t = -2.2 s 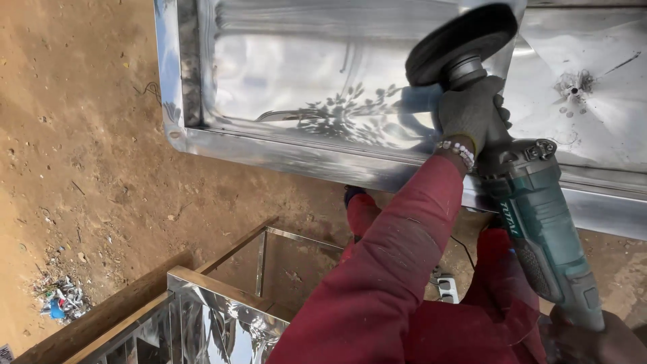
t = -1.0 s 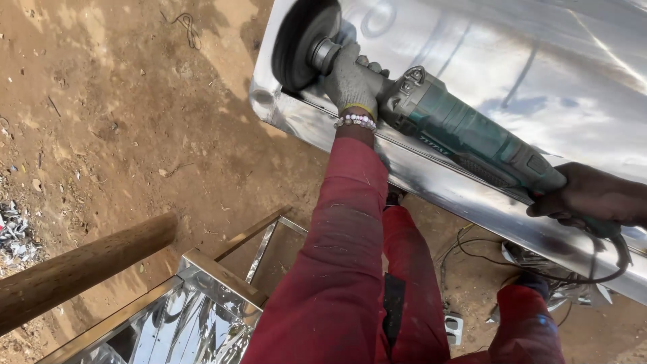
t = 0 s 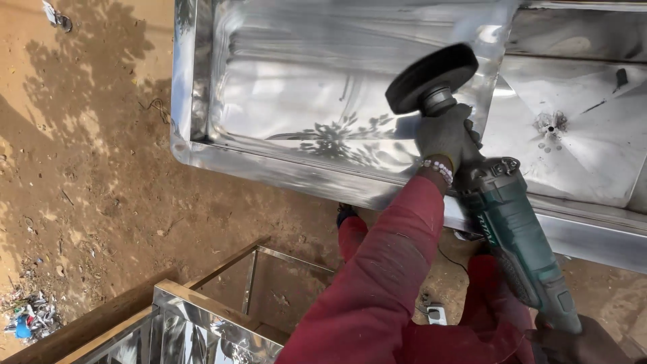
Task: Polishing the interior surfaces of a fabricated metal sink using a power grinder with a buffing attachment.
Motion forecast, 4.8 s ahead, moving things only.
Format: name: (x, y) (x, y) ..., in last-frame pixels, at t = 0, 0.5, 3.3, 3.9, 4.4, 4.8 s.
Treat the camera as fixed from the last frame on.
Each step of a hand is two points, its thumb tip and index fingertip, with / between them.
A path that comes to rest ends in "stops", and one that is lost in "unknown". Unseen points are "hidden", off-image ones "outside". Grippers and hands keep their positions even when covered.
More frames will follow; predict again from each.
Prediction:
green power grinder with black buffing wheel: (495, 197) (421, 178) (597, 151) (396, 148) (302, 128) (478, 183)
left hand: (469, 108)/(466, 117) (407, 97)/(405, 107) (548, 55)/(542, 68) (366, 65)/(363, 74) (274, 66)/(279, 67) (466, 92)/(462, 104)
right hand: (530, 332)/(544, 329) (454, 306)/(455, 306) outside (450, 256)/(459, 258) (358, 225)/(367, 222) (505, 318)/(510, 318)

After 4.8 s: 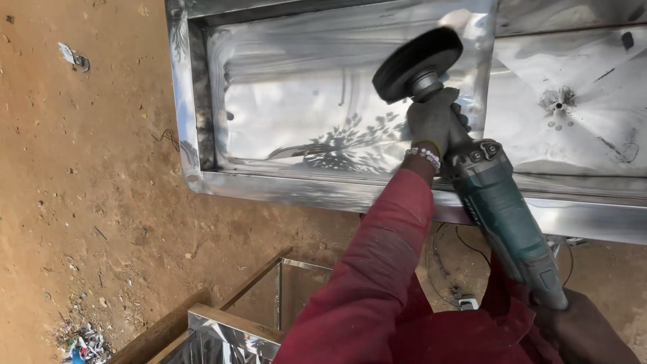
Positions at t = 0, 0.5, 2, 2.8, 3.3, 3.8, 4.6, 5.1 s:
green power grinder with black buffing wheel: (484, 182) (393, 166) (284, 143) (524, 165) (292, 137) (396, 143) (322, 125) (364, 138)
left hand: (457, 93)/(455, 105) (374, 95)/(375, 104) (257, 88)/(261, 92) (509, 69)/(505, 83) (264, 80)/(266, 84) (362, 75)/(361, 83) (301, 56)/(297, 70) (340, 71)/(340, 83)
right hand: (533, 317)/(539, 317) (430, 287)/(444, 285) (343, 228)/(350, 230) (553, 297)/(553, 292) (356, 222)/(361, 223) (455, 253)/(469, 254) (368, 227)/(378, 227) (405, 244)/(416, 246)

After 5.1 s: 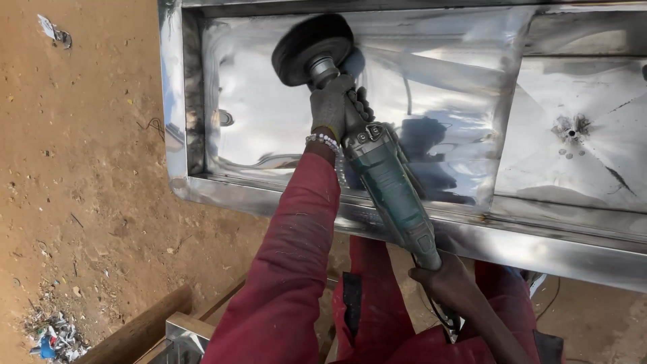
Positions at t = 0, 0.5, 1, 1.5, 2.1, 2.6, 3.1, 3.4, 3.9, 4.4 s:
green power grinder with black buffing wheel: (374, 158) (510, 163) (397, 144) (269, 127) (337, 134) (510, 158) (372, 147) (282, 132) (350, 140) (520, 169)
left hand: (353, 83)/(353, 96) (538, 64)/(529, 79) (416, 57)/(413, 69) (260, 55)/(263, 62) (329, 56)/(326, 64) (529, 62)/(523, 81) (367, 55)/(367, 68) (263, 56)/(262, 67) (338, 57)/(337, 65) (543, 67)/(536, 88)
right hand: (410, 272)/(421, 274) (473, 284)/(482, 300) (364, 256)/(369, 266) (286, 239)/(293, 242) (352, 251)/(360, 253) (486, 291)/(489, 293) (377, 268)/(381, 265) (317, 246)/(324, 243) (373, 258)/(380, 256) (489, 305)/(498, 293)

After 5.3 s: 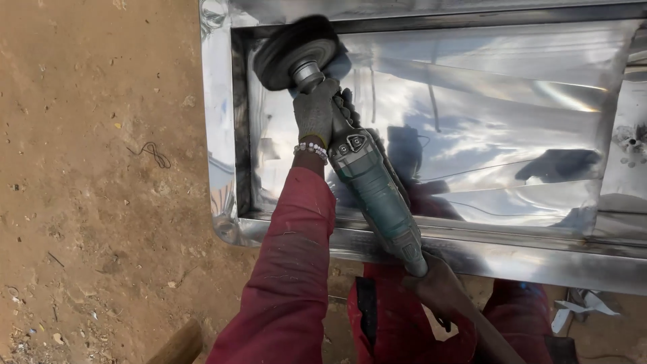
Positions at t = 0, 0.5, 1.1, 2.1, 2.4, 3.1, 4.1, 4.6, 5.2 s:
green power grinder with black buffing wheel: (359, 165) (588, 194) (423, 174) (372, 158) (383, 169) (477, 194) (546, 201) (380, 137) (384, 154)
left hand: (339, 85)/(340, 97) (623, 99)/(617, 123) (410, 94)/(408, 101) (352, 87)/(351, 95) (356, 100)/(357, 107) (468, 108)/(462, 117) (553, 104)/(545, 117) (318, 84)/(322, 94) (308, 134)/(310, 135)
right hand: (405, 281)/(401, 270) (561, 333)/(561, 324) (458, 311)/(467, 308) (421, 273)/(432, 281) (444, 280)/(457, 288) (497, 321)/(511, 324) (543, 331)/(549, 314) (478, 220)/(481, 217) (505, 183)/(494, 159)

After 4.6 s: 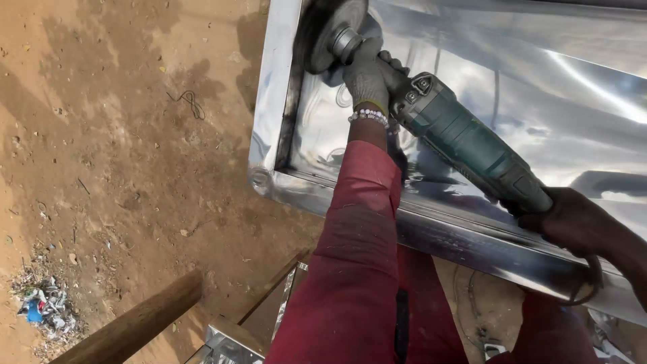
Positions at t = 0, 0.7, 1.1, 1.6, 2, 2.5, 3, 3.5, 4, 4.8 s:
green power grinder with black buffing wheel: (435, 113) (433, 135) (415, 153) (421, 147) (418, 106) (587, 161) (523, 175) (500, 164) (599, 210) (482, 179)
left hand: (380, 43)/(382, 54) (359, 95)/(360, 97) (350, 105)/(348, 110) (357, 88)/(355, 92) (384, 36)/(382, 46) (609, 56)/(592, 71) (545, 87)/(536, 91) (501, 85)/(488, 91) outside/(623, 130) (478, 104)/(471, 107)
right hand: (524, 224)/(527, 223) (561, 192)/(551, 165) (532, 225)/(516, 200) (531, 224)/(528, 209) (491, 220)/(491, 203) (594, 315)/(592, 309) (508, 315)/(511, 310) (511, 309)/(518, 303) (548, 344)/(550, 340) (519, 322)/(516, 300)

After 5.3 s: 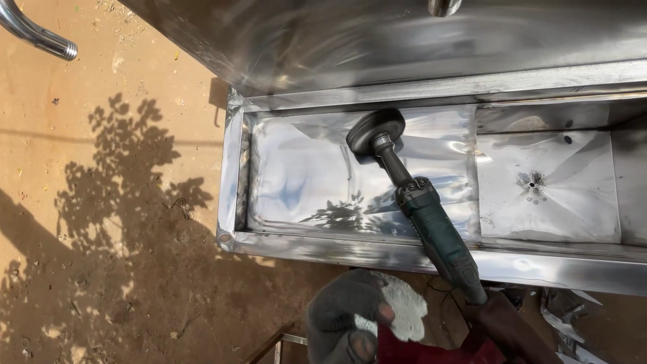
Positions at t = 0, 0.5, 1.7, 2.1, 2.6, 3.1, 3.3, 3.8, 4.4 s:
green power grinder with black buffing wheel: (421, 205) (399, 202) (424, 168) (616, 173) outside outside outside (520, 176) (501, 171)
right hand: (468, 313)/(474, 310) (454, 306)/(458, 304) (446, 267)/(451, 269) (624, 291)/(625, 299) outside outside outside (547, 284)/(536, 275) (516, 278)/(517, 276)

